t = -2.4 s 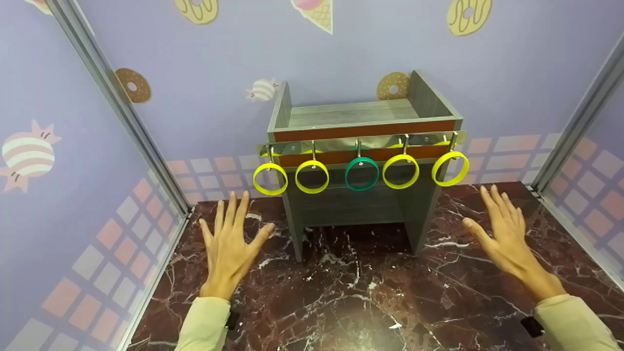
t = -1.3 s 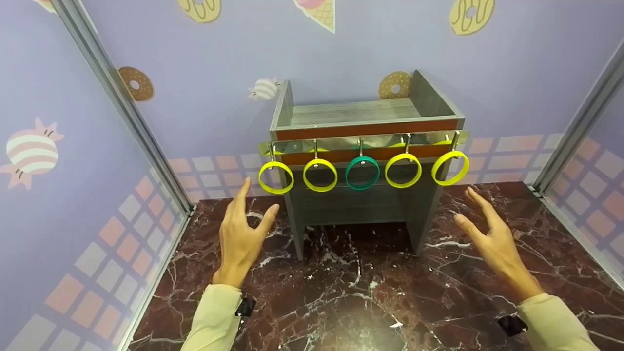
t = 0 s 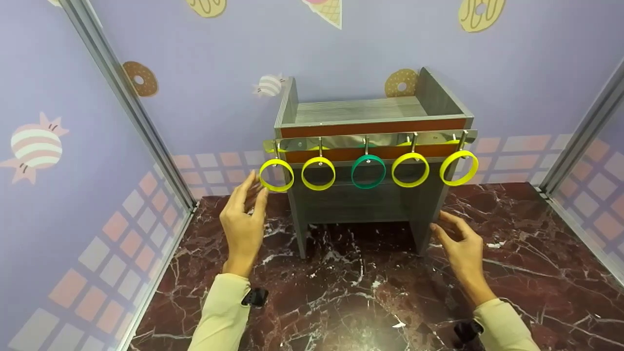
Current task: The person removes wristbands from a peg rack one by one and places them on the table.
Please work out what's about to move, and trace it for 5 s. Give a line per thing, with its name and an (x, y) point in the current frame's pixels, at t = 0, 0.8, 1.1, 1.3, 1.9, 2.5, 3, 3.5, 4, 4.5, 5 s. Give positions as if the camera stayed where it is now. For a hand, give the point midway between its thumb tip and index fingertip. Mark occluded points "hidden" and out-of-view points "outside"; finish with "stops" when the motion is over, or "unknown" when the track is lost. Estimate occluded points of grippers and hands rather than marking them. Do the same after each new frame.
yellow wristband: (276, 175) (276, 175) (276, 175) (276, 175) (280, 175) (280, 174) (277, 168) (263, 183) (266, 211) (272, 229) (276, 243)
left hand: (257, 177) (263, 177) (263, 177) (263, 177) (262, 176) (260, 173) (257, 170) (242, 187) (249, 213) (255, 230) (260, 240)

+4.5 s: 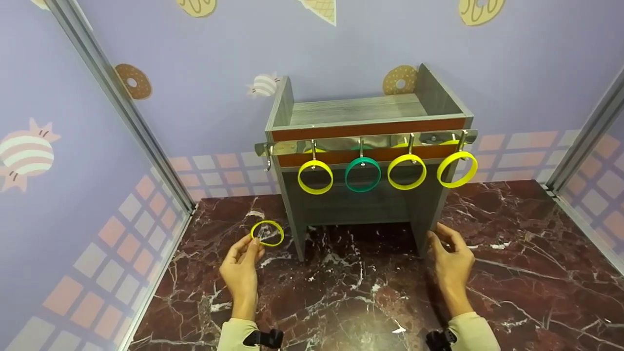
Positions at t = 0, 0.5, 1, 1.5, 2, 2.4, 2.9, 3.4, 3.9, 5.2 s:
yellow wristband: (267, 233) (273, 247) (274, 253) (275, 259) stops
left hand: (251, 234) (257, 243) (259, 249) (261, 256) (261, 260) (260, 259) (261, 237) (265, 214) (278, 192) (298, 175)

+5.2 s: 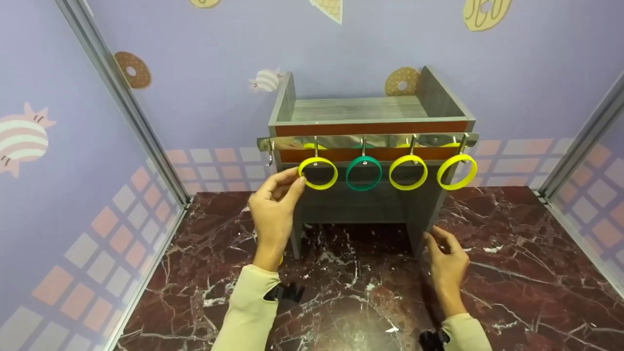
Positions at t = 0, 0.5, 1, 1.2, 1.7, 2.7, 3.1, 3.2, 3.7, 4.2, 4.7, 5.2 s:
yellow wristband: (318, 174) (311, 174) (297, 188) (289, 194) (273, 206) (258, 220) (256, 225) (255, 228) (250, 238) (245, 247) (243, 252) (244, 255)
left hand: (299, 171) (290, 173) (277, 188) (268, 195) (254, 206) (241, 220) (240, 225) (239, 227) (235, 237) (229, 247) (228, 250) (230, 254)

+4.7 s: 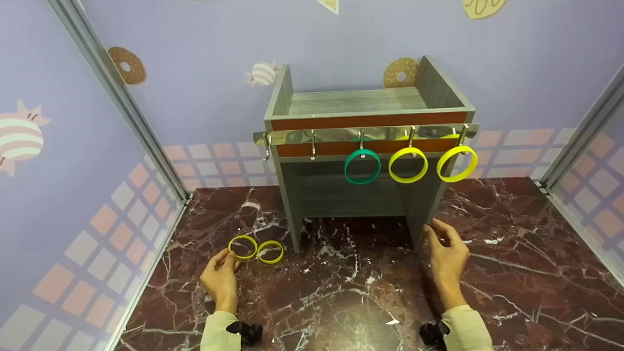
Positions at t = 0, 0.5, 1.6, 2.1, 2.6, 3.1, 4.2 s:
left hand: (228, 246) (230, 249) (237, 235) (255, 221) (275, 219) (285, 219) (286, 221)

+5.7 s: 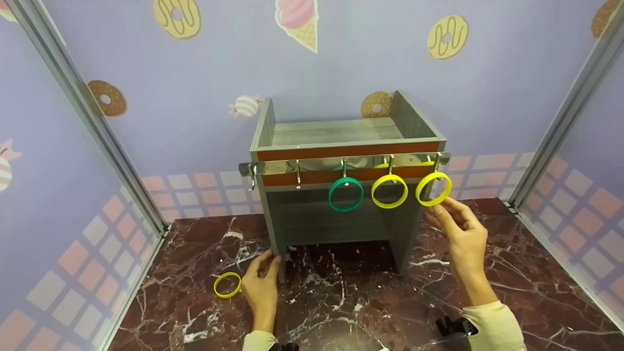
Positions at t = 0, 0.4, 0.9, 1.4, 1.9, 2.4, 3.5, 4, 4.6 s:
yellow wristband: (434, 189) (433, 189) (434, 187) (440, 181) (466, 178) (467, 181) (462, 210) (444, 234) (428, 258)
right hand: (436, 198) (436, 195) (440, 189) (452, 181) (480, 178) (485, 184) (477, 207) (456, 230) (438, 250)

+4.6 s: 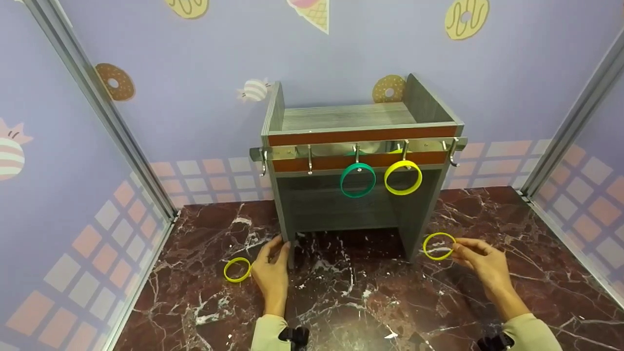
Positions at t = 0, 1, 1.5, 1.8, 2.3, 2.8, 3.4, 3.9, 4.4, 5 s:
yellow wristband: (439, 246) (430, 262) stops
right hand: (449, 238) (438, 253) (438, 258) (439, 257) (437, 240) (431, 224) (420, 207) (413, 192) (408, 186) (415, 179)

